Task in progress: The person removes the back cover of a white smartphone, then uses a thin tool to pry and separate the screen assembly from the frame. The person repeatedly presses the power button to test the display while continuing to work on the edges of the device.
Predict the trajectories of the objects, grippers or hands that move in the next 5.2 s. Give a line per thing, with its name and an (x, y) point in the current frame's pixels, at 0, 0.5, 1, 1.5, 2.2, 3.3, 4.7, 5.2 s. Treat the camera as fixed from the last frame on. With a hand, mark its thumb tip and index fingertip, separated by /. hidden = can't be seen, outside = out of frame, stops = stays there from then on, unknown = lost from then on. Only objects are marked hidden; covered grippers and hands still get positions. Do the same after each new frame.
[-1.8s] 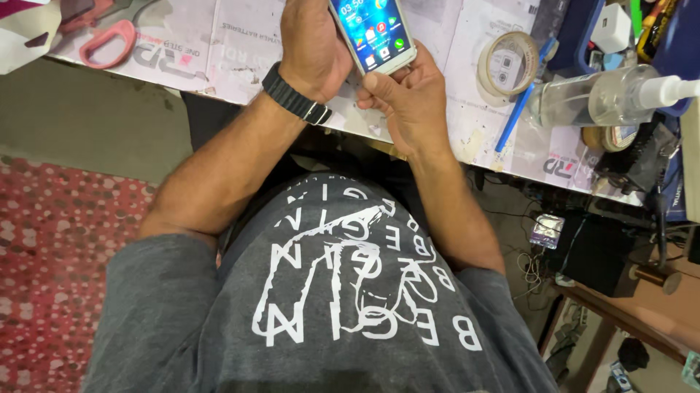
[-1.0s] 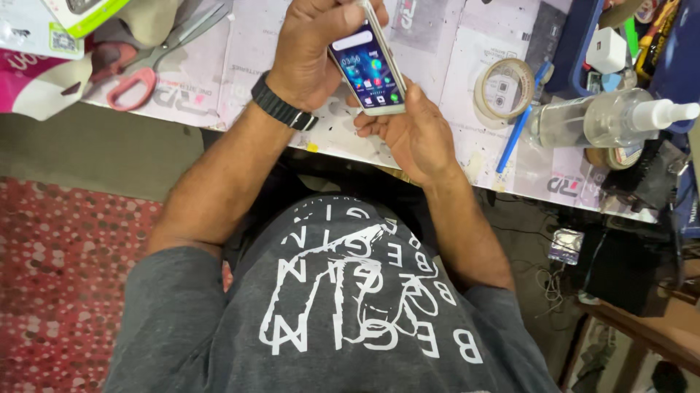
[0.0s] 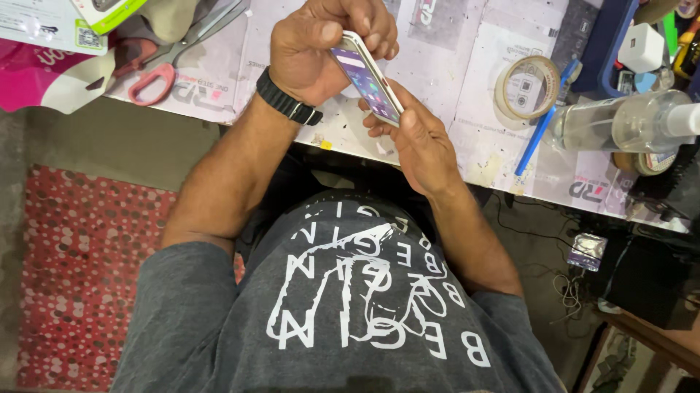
left hand: (332, 33)/(359, 39) (339, 36)/(377, 33) (360, 12)/(388, 19) (364, 12)/(386, 21) (366, 13)/(387, 19) (339, 8)/(390, 20) (351, 32)/(373, 39) (350, 35)/(375, 40)
right hand: (412, 113)/(379, 79) (422, 99)/(372, 87) (421, 82)/(366, 89) (420, 83)/(363, 92) (418, 83)/(362, 92) (420, 83)/(365, 94) stops

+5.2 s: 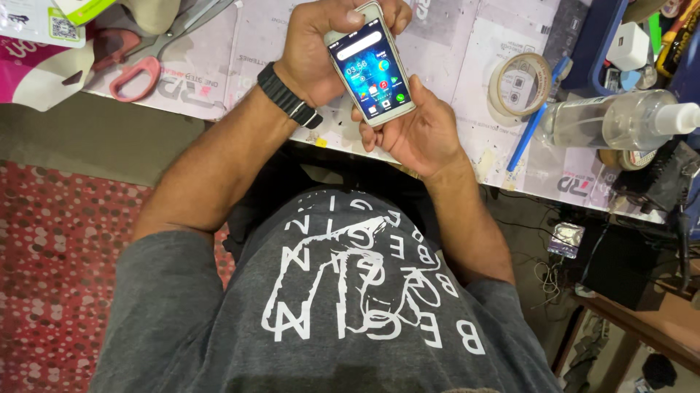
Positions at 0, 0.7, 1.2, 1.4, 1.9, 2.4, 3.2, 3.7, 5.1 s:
left hand: (352, 24)/(376, 31) (346, 13)/(394, 13) (346, 20)/(373, 33) (346, 22)/(374, 32) (347, 12)/(384, 13) (347, 2)/(375, 23) (347, 1)/(382, 18) outside/(383, 11) (345, 29)/(392, 23)
right hand: (419, 73)/(366, 88) (419, 75)/(364, 86) (416, 77)/(363, 89) (415, 77)/(363, 89) (417, 75)/(363, 87) (416, 76)/(362, 86) (414, 77)/(360, 88) (416, 78)/(360, 90) (427, 97)/(371, 82)

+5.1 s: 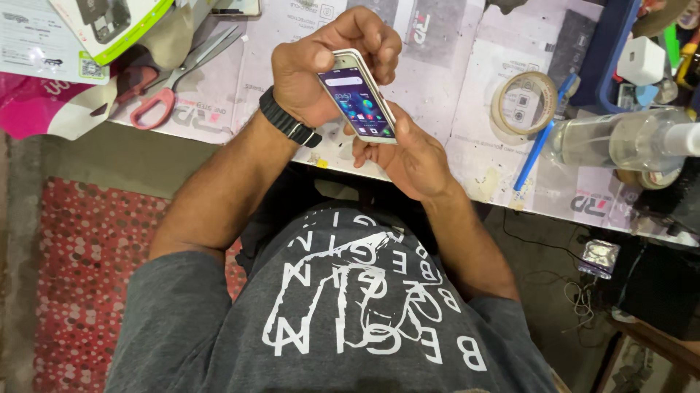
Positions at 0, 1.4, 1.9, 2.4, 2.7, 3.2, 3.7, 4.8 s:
white smartphone: (358, 97) (369, 87) (373, 81) (373, 79) (371, 82) (372, 85) (372, 85) (362, 90)
left hand: (322, 61)/(367, 52) (337, 12)/(386, 42) (334, 5)/(398, 30) (346, 9)/(395, 44) (342, 11)/(401, 36) (350, 20)/(404, 40) (348, 22)/(399, 45) (325, 19)/(388, 32)
right hand: (408, 118)/(359, 105) (392, 120)/(399, 72) (358, 133)/(407, 65) (356, 133)/(405, 78) (353, 140)/(387, 104) (350, 148)/(378, 90) (360, 150)/(396, 101) (346, 147)/(408, 97)

